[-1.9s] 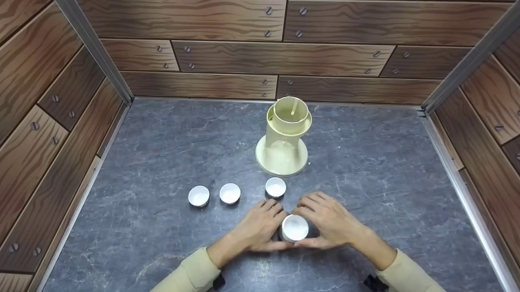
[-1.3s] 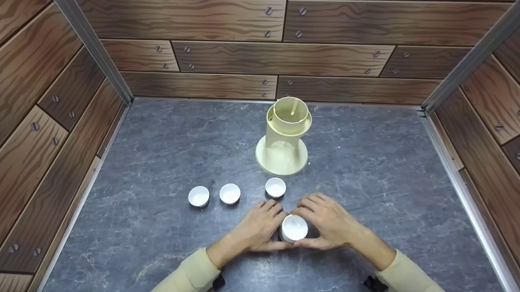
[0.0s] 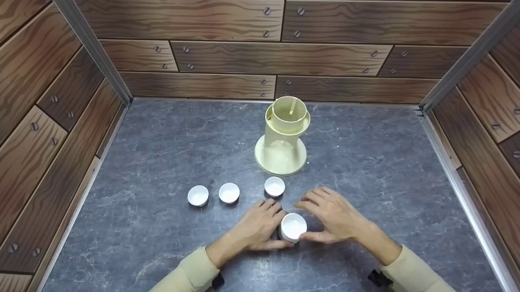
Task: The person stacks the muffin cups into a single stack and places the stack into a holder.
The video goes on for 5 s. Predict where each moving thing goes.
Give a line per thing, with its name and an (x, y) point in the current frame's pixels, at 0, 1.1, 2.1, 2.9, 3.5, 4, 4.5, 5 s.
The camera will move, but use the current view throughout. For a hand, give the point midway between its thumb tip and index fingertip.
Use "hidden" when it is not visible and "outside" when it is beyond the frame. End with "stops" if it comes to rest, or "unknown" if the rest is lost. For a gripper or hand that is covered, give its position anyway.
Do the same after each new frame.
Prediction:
right hand: (302, 223) (305, 199) (293, 192) (284, 189) (280, 189) (281, 189) (282, 190) (286, 191)

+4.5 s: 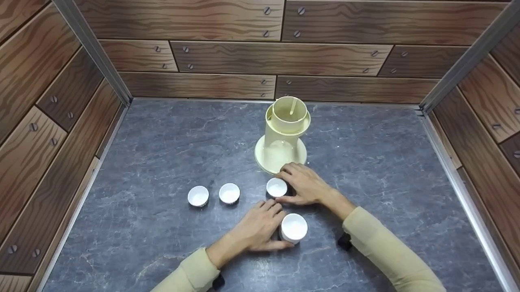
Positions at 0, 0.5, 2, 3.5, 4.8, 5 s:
white muffin cup: (276, 187) (280, 190) (301, 194) (307, 204) (300, 217) (300, 220)
right hand: (282, 190) (286, 192) (305, 198) (311, 206) (304, 220) (303, 222)

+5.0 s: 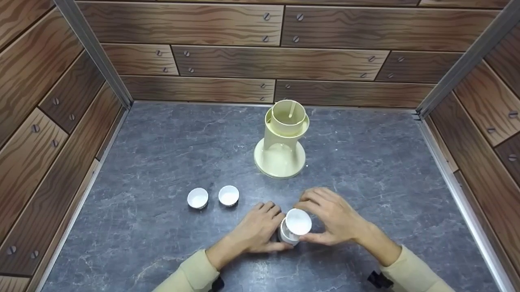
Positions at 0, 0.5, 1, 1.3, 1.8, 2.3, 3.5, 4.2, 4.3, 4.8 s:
left hand: (296, 233) (295, 233) (295, 234) (295, 233) (296, 233) (296, 234) (285, 229) (275, 221) stops

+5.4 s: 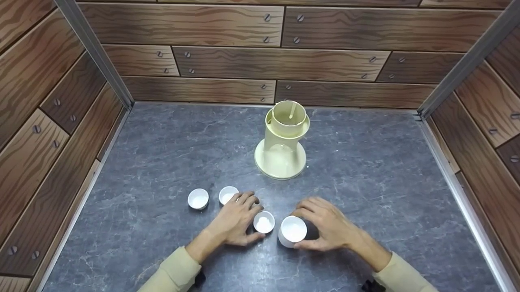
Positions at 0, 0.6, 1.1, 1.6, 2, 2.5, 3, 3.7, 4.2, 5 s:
white muffin cup: (264, 222) (263, 222) (264, 221) (263, 221) (262, 219) (261, 211) (267, 211) (284, 219) (289, 222) (291, 226)
left hand: (271, 222) (270, 224) (270, 223) (270, 223) (269, 222) (269, 214) (274, 214) (291, 221) (296, 224) (296, 228)

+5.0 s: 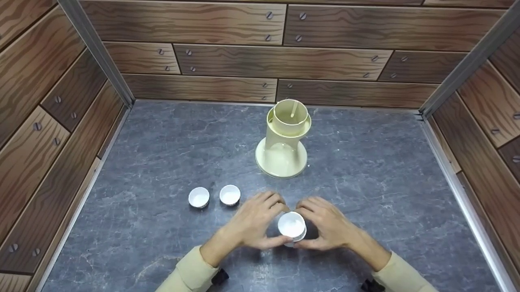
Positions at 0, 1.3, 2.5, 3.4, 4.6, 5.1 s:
left hand: (297, 227) (300, 230) (300, 231) (280, 223) (248, 204) (242, 198)

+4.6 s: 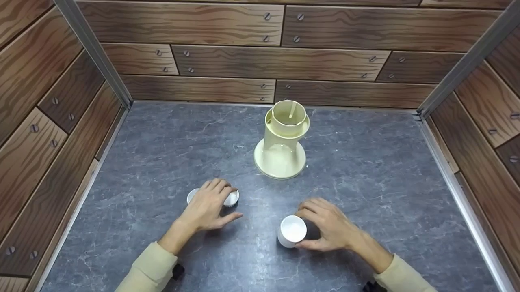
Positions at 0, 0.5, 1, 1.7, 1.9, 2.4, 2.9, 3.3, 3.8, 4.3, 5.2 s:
white muffin cup: (231, 197) (231, 197) (229, 195) (229, 196) (229, 195) (229, 196) (232, 198) (237, 201) (245, 206) (252, 210) (266, 217)
left hand: (247, 205) (241, 199) (238, 199) (239, 199) (239, 199) (239, 200) (242, 201) (248, 204) (256, 208) (263, 212) (277, 220)

